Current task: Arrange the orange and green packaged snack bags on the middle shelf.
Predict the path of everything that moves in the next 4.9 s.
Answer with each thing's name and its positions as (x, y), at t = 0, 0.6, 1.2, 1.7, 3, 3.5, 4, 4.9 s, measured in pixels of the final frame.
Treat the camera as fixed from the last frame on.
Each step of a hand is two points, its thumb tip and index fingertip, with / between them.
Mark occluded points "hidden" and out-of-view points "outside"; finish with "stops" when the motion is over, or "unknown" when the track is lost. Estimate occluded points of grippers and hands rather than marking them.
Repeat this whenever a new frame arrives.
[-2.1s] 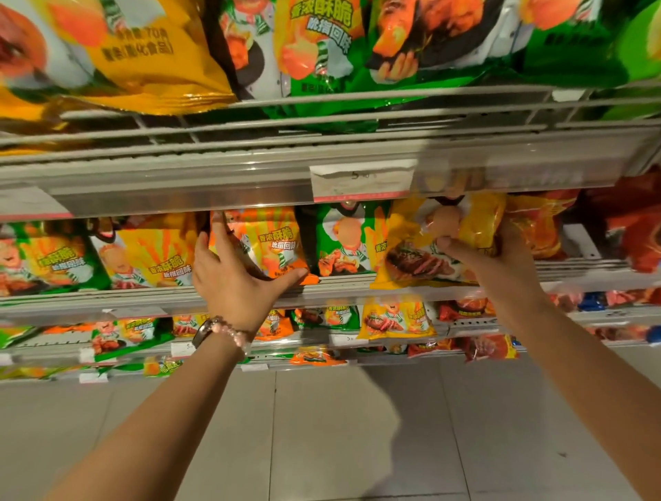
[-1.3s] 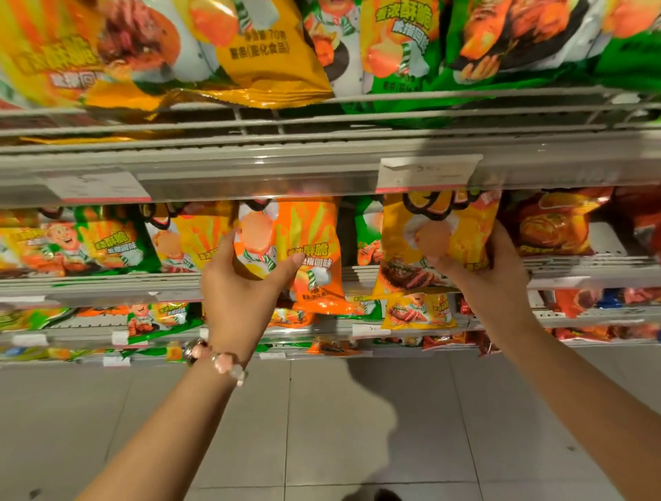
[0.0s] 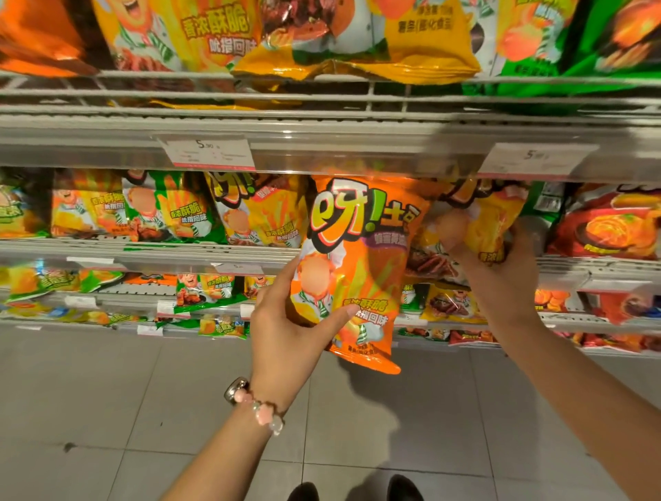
yellow potato snack bag: (470, 229) (355, 213) (355, 208) stops
orange potato snack bag: (351, 269) (234, 249) (243, 243) (271, 250) (182, 223) (170, 202) (186, 203) (186, 203)
green potato snack bag: (170, 207) (170, 207) (170, 207) (170, 207) (45, 233) (4, 250) (57, 252) (415, 268)
left hand: (356, 303)/(306, 256) (254, 278)/(202, 256) (259, 283)/(206, 247) (179, 239)/(154, 216) (63, 265)/outside (35, 287)/outside (81, 297)/(9, 242) (365, 367)/(331, 256)
right hand: (445, 237)/(481, 216) (348, 203)/(389, 184) (250, 260)/(300, 203) (259, 270)/(298, 225) (169, 226)/(216, 182) (165, 189)/(207, 163) (102, 222)/(159, 181) (408, 291)/(441, 258)

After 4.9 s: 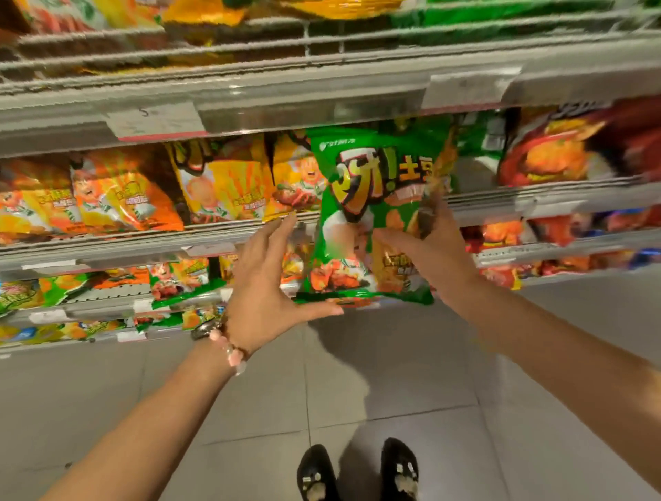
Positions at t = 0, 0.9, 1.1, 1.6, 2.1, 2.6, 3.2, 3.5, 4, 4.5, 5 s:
green potato snack bag: (377, 212) (490, 157) (494, 150) (495, 135) (495, 139) (484, 133) (484, 139) stops
green potato snack bag: (407, 166) (407, 166) (407, 166) (407, 166) (411, 124) (398, 125) (398, 136) stops
yellow potato snack bag: (429, 248) (429, 248) (429, 248) (429, 248) (429, 248) (429, 248) (429, 248) (429, 248) (429, 248) (430, 243) (404, 259)
left hand: (343, 305)/(297, 212) (360, 230)/(340, 155) (351, 228)/(342, 154) (428, 194)/(429, 136) (426, 177)/(416, 133) (399, 184)/(391, 154) (414, 198)/(400, 153) (403, 258)/(403, 233) (366, 281)/(370, 235) (373, 280)/(370, 235) (332, 272)/(294, 233)
right hand: (373, 234)/(400, 200) (517, 129)/(540, 106) (462, 175)/(510, 125) (459, 172)/(503, 130) (446, 184)/(495, 132) (446, 183)/(482, 136) (451, 193)/(482, 144) (458, 245)/(463, 225) (426, 249)/(464, 218) (428, 251)/(459, 226) (403, 265)/(433, 236)

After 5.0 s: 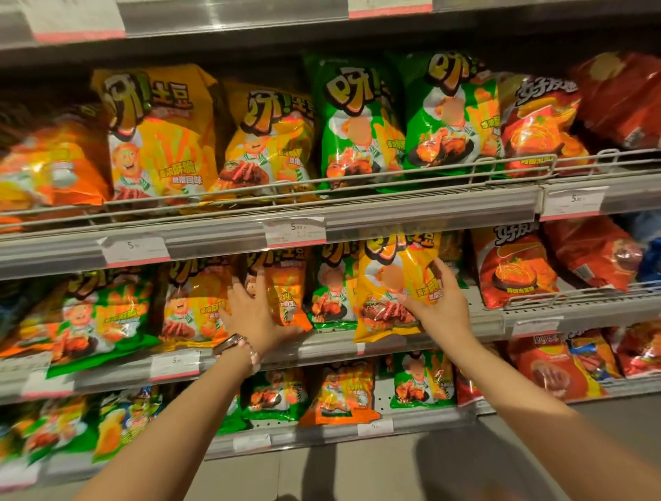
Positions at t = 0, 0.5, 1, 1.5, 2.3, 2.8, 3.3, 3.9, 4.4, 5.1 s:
yellow potato snack bag: (397, 286) (363, 290) (327, 291) (265, 290) (273, 288) stops
orange potato snack bag: (277, 289) (273, 294) (235, 292) (162, 309) (203, 300) (194, 302) (131, 305) (144, 305) (124, 302) (124, 302)
green potato snack bag: (101, 318) (101, 318) (101, 318) (101, 318) (101, 318) (96, 310) outside (19, 337) (152, 319) (389, 294)
left hand: (306, 325)/(257, 268) (293, 329)/(267, 279) (256, 324)/(228, 273) (187, 347)/(158, 297) (143, 314)/(118, 284) (130, 323)/(57, 299) (24, 356)/outside (52, 371)/outside (102, 334)/(99, 307) (339, 357)/(328, 289)
right hand: (396, 295)/(431, 257) (365, 300)/(401, 256) (325, 297)/(366, 256) (258, 298)/(295, 271) (203, 298)/(231, 274) (186, 301)/(220, 272) (117, 305)/(164, 288) (109, 297)/(160, 279) (148, 307)/(199, 280) (391, 278)/(389, 269)

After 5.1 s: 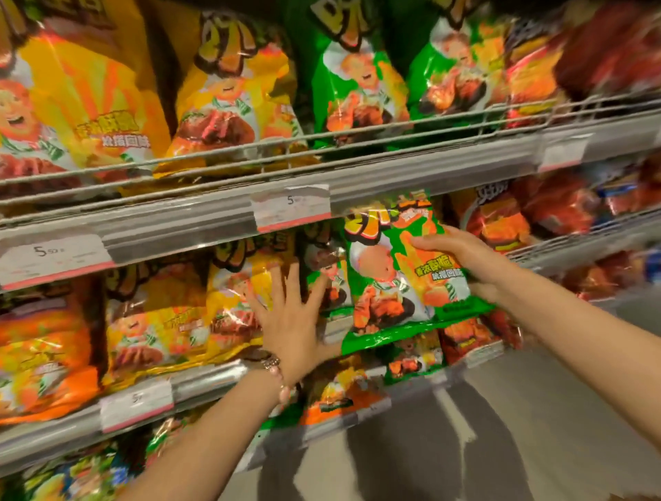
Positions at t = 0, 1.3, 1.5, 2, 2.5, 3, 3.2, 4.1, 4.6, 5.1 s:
green potato snack bag: (405, 269) (418, 236) (417, 236) (416, 233) (420, 241) (420, 241) (420, 241) hidden hidden hidden
orange potato snack bag: (341, 390) (341, 390) (341, 390) (341, 390) (341, 390) (334, 376) (328, 385) (233, 421) (194, 428) (175, 431)
green and blue turtle snack bag: (81, 485) (81, 485) (81, 485) (81, 485) (81, 485) (81, 485) (81, 485) (81, 485) (82, 474) outside
left hand: (350, 348)/(323, 273) (351, 345)/(332, 267) (352, 347)/(329, 267) (348, 351)/(334, 292) (359, 401)/(351, 382) (331, 395)/(313, 387) (321, 380)/(307, 392) (149, 450)/(121, 443) (109, 476)/(30, 464) outside
right hand: (413, 249)/(401, 241) (416, 266)/(434, 213) (415, 265)/(432, 213) (420, 263)/(441, 223) (386, 387)/(376, 384) (345, 382)/(357, 363) (343, 390)/(349, 366) (227, 416)/(237, 395) (170, 442)/(199, 407) (159, 429)/(169, 410)

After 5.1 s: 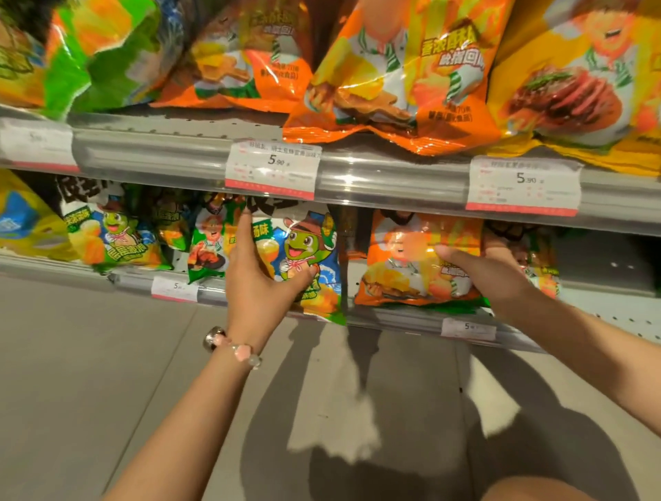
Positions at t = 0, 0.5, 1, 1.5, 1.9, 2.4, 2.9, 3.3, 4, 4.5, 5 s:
orange potato snack bag: (421, 260) (337, 245) (342, 249) hidden hidden hidden (336, 240) stops
green and blue turtle snack bag: (294, 253) (245, 248) (269, 251) (293, 254) (326, 255) (315, 252) (240, 239) (254, 245) (242, 238) (232, 232) (232, 232)
green potato snack bag: (212, 240) (212, 240) (212, 240) (212, 240) (212, 240) (197, 240) (126, 246) (161, 240) (206, 250) (344, 282) (570, 308)
left hand: (316, 270)/(248, 211) (268, 260)/(196, 193) (290, 261)/(220, 200) (231, 253)/(204, 217) (268, 246)/(204, 221) (219, 257)/(155, 226) (155, 265)/(70, 239) (188, 257)/(112, 226) (235, 277)/(161, 239) (313, 264)/(267, 242) (538, 299)/(522, 270)
right hand: (434, 248)/(441, 232) (333, 244)/(351, 243) (315, 224)/(348, 216) (288, 233)/(320, 226) (317, 232)/(356, 231) (302, 226)/(345, 238) (224, 216)/(269, 207) (238, 222)/(280, 200) (218, 213)/(249, 207) (355, 264)/(355, 235) (583, 307)/(555, 268)

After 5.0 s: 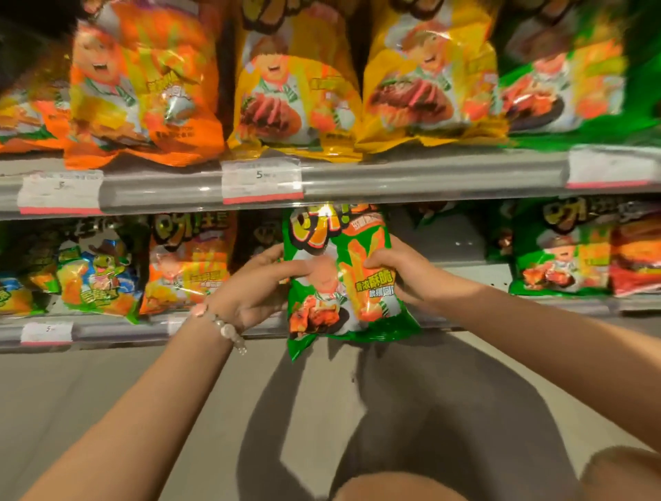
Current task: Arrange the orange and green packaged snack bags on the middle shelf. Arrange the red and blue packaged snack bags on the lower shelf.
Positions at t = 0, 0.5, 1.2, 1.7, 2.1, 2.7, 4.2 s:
green potato snack bag: (343, 274) (475, 267) (532, 260) (460, 262) (446, 262) (423, 259) (423, 259)
left hand: (316, 270)/(322, 252) (456, 255)/(442, 246) (539, 273)/(498, 239) (476, 284)/(445, 252) (456, 290)/(431, 254) (622, 262)/(583, 234) outside
right hand: (355, 271)/(353, 247) (480, 272)/(492, 238) (571, 271)/(562, 221) (504, 278)/(489, 251) (493, 288)/(482, 248) outside outside

